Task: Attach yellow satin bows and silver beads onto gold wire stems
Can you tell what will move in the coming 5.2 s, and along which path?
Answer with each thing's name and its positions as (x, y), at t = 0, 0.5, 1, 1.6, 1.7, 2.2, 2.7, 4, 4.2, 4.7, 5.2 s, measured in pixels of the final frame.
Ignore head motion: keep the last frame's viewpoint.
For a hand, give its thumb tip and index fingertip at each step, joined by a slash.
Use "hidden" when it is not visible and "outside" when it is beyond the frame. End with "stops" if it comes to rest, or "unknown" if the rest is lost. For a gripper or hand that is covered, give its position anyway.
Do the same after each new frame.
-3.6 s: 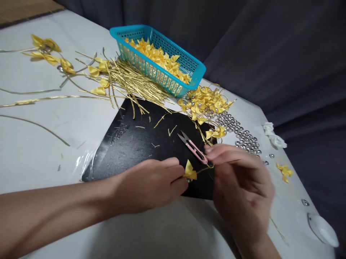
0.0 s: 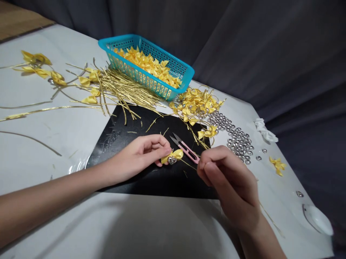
yellow satin bow with silver bead and gold thread: (173, 157) (175, 158) (174, 159) (174, 156) (175, 154) (178, 158) (177, 154) (176, 167) (175, 167) (176, 166) (178, 165)
left hand: (175, 148)/(169, 157) (176, 152)/(171, 158) (176, 151)/(173, 161) (177, 162)/(171, 157) (178, 160)/(174, 155) (177, 159)/(174, 152) (174, 158)/(177, 161) (168, 170)/(173, 170) (169, 169)/(174, 169) (169, 169)/(171, 160) (177, 163)/(169, 162)
right hand: (210, 162)/(205, 174) (195, 164)/(193, 172) (181, 165)/(177, 160) (181, 168)/(180, 157) (186, 167)/(182, 153) (182, 162)/(182, 169) (176, 155)/(177, 163) (233, 152)/(224, 156) (240, 150)/(229, 154) (216, 149)/(208, 138) (179, 154)/(182, 163)

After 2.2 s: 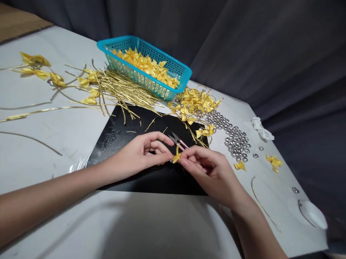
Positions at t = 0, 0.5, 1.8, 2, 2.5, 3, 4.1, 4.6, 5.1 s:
yellow satin bow with silver bead and gold thread: (176, 156) (175, 152) (174, 165) (174, 164) (175, 164) (176, 163) (173, 158) (172, 161) (172, 158)
left hand: (175, 156)/(172, 150) (173, 155)/(176, 158) (167, 167)/(172, 168) (168, 166)/(173, 167) (168, 166)/(170, 158) (176, 160)/(167, 160) (171, 157)/(169, 158) (170, 157)/(166, 158) (171, 156)/(163, 154)
right hand: (180, 159)/(180, 166) (175, 152)/(176, 160) (228, 148)/(219, 151) (234, 146)/(224, 150) (212, 146)/(204, 135) (177, 152)/(180, 160) (180, 157)/(175, 148) (170, 165)/(179, 177) (172, 158)/(184, 174)

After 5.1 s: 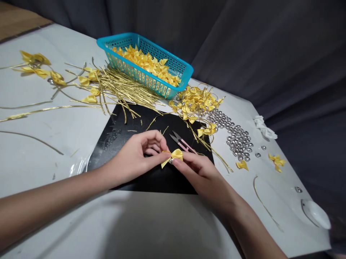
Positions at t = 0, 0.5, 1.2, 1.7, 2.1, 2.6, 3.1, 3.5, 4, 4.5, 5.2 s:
yellow satin bow with silver bead and gold thread: (173, 157) (168, 148) (169, 151) (169, 144) (165, 143) (168, 143) (172, 143) (170, 142) (179, 143) (181, 140) (174, 142)
gold wire stem: hidden hidden hidden hidden hidden (145, 118) (179, 138) (155, 151) (186, 136) (181, 131) (175, 129)
left hand: (172, 155)/(164, 153) (166, 144)/(153, 143) (164, 147)/(155, 145) (160, 142)/(158, 142) (159, 140)/(157, 137) (153, 116)/(152, 106) (176, 140)/(165, 140) (172, 148)/(160, 157) (183, 150)/(175, 141) (183, 144)/(175, 144) (172, 129)/(163, 141)
right hand: (173, 157)/(185, 173) (197, 140)/(194, 138) (180, 131)/(178, 133) (135, 90)/(138, 83) (140, 90)/(144, 83) (155, 128)/(151, 135) (187, 138)/(178, 133) (182, 143)/(182, 128) (191, 148)/(187, 145) (194, 139)/(191, 141) (194, 136)/(191, 139)

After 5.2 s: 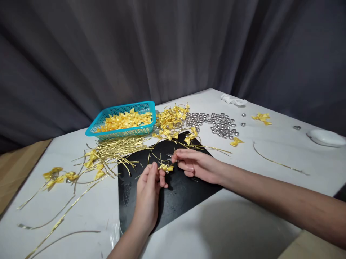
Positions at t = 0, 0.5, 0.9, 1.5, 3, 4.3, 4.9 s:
gold wire stem: (161, 160) (176, 166) (162, 168) (181, 187) (173, 174) (174, 180) (162, 162)
left hand: (159, 162)/(160, 172) (161, 161)/(159, 171) (162, 162)/(161, 173) (161, 161)/(157, 175) (166, 162)/(162, 175) (173, 167)/(173, 179) (173, 170)/(177, 183)
right hand: (175, 155)/(176, 159) (172, 156)/(172, 155) (170, 179)/(167, 178) (170, 187)/(167, 181) (173, 163)/(183, 170) (177, 171)/(189, 174) (175, 170)/(187, 175)

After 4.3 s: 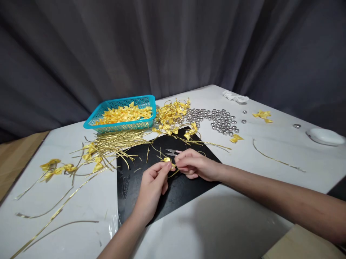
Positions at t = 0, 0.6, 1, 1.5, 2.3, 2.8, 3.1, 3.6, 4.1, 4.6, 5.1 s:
gold wire stem: (173, 174) (161, 156) (160, 153) (160, 153) (174, 175) (172, 168) (172, 168) (173, 169) (176, 164) (177, 163) hidden
left hand: (172, 161)/(172, 173) (172, 164)/(176, 177) (161, 183)/(170, 165) (165, 160)/(163, 159) (171, 170)/(171, 180) (172, 164)/(173, 175) (171, 163)/(171, 173) (171, 165)/(170, 172) (159, 160)/(158, 157) (169, 168)/(169, 159) (168, 162)/(164, 162)
right hand: (176, 165)/(189, 169) (174, 164)/(186, 169) (175, 163)/(185, 169) (174, 157)/(180, 165) (172, 170)/(179, 177) (172, 167)/(177, 173) (171, 163)/(176, 173) (169, 164)/(172, 170) (175, 165)/(181, 165) (179, 164)/(183, 165) (177, 185)/(181, 187)

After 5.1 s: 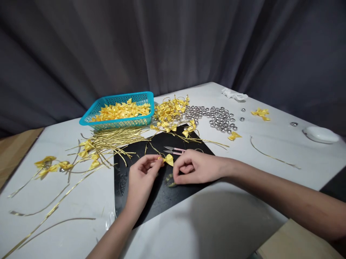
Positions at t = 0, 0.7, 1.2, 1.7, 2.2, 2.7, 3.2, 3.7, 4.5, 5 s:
yellow satin bow with silver bead and gold thread: (169, 160) (170, 166) (170, 166) (170, 169) (172, 174) (173, 173) (175, 174) (175, 176) (179, 177) (158, 157)
left hand: (165, 159)/(162, 159) (170, 164)/(169, 164) (172, 166)/(170, 166) (171, 170)/(171, 169) (173, 173)/(171, 173) (172, 177)/(172, 175) (173, 170)/(171, 172) (174, 173)/(173, 179) (174, 176)/(173, 184) (156, 159)/(155, 165)
right hand: (174, 182)/(178, 184) (174, 162)/(174, 167) (173, 163)/(172, 168) (173, 163)/(175, 167) (175, 168)/(175, 172) (174, 172)/(167, 166) (175, 169)/(176, 171) (176, 171)/(176, 174) (179, 161)/(184, 166) (178, 172)/(179, 179)

